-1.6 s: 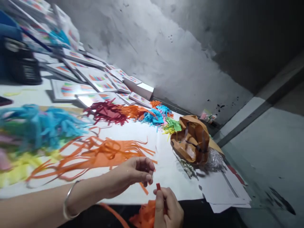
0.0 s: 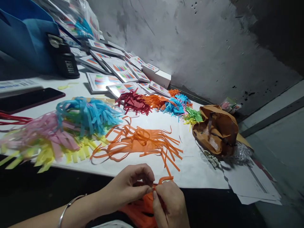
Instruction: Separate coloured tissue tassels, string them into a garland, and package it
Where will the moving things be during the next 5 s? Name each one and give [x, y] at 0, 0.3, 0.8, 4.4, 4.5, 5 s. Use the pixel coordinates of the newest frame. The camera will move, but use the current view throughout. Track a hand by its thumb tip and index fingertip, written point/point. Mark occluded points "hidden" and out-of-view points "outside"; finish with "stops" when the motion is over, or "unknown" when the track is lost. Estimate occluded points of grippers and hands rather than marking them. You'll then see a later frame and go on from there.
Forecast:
orange tissue tassel: [143, 209] [143, 213] [145, 213] [49, 130] stops
orange tissue tassel: [142, 141] [142, 141] [142, 141] [147, 158] [146, 160] [146, 161]
left hand: [153, 190]/[150, 186] [150, 194]/[150, 192] [150, 191]/[150, 190] [139, 169]/[145, 172] [137, 170]/[141, 176] [138, 154]/[135, 160]
right hand: [157, 194]/[155, 204] [154, 197]/[152, 204] [153, 195]/[151, 194] [156, 174]/[149, 167] [155, 177]/[145, 170] [157, 160]/[154, 167]

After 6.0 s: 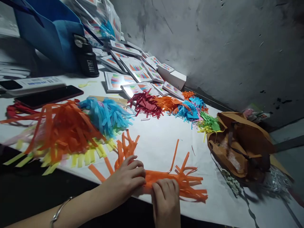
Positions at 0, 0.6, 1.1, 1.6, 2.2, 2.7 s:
orange tissue tassel: [151, 179] [149, 177] [145, 179] [146, 179] [144, 180] [147, 181]
left hand: [143, 180]/[145, 187] [138, 167]/[138, 171] [141, 174]/[140, 182] [136, 171]/[135, 176] [140, 175]/[139, 182] [140, 172]/[139, 177]
right hand: [157, 190]/[151, 187] [162, 174]/[159, 174] [148, 183]/[145, 183] [160, 178]/[156, 183] [148, 181]/[143, 187] [159, 180]/[156, 184]

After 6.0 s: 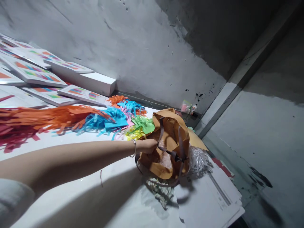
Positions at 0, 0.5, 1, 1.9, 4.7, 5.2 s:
stack of red fringed tissue: [14, 130] [14, 130] [14, 130] [14, 130] outside [22, 129]
left hand: [162, 148]/[161, 147] [140, 168]/[140, 164] unknown

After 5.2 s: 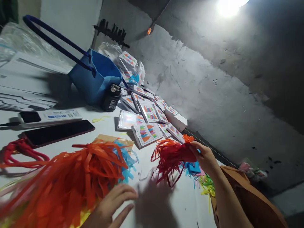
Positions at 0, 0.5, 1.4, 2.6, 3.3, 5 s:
stack of red fringed tissue: [173, 157] outside outside outside outside outside
left hand: [131, 205]/[138, 195] [168, 222]/outside outside outside outside [162, 191]/[159, 190]
right hand: [188, 147]/[184, 147] [181, 220]/[175, 220] outside outside outside outside

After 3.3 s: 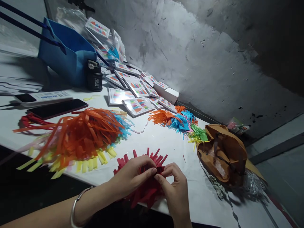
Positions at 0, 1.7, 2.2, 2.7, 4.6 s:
stack of red fringed tissue: [145, 177] [152, 143] [148, 104] [148, 107] [148, 107]
red fringed tissue sheet: hidden [181, 169] [179, 171] [177, 175] [155, 170]
left hand: [156, 168]/[155, 174] [140, 127]/[139, 129] [152, 94]/[151, 96] [181, 164]/[183, 168] [149, 181]/[153, 184]
right hand: [158, 174]/[163, 182] [197, 173]/[195, 170] unknown

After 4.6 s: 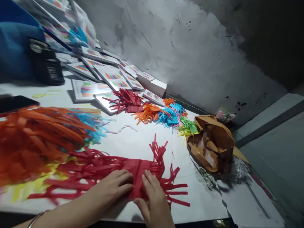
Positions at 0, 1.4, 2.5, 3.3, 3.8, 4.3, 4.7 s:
red fringed tissue sheet: [137, 175] [132, 183] [132, 188] [130, 188] [126, 185] stops
left hand: [129, 191]/[134, 194] [121, 194]/[126, 197] [120, 192]/[123, 195] [127, 170]/[128, 173] [111, 163]/[122, 154] [106, 166]/[105, 170] [125, 191]/[128, 190]
right hand: [142, 198]/[142, 177] [140, 199]/[134, 201] [145, 194]/[137, 195] [144, 191]/[134, 182] [143, 188]/[136, 183] [145, 193]/[137, 185] [141, 196]/[134, 187]

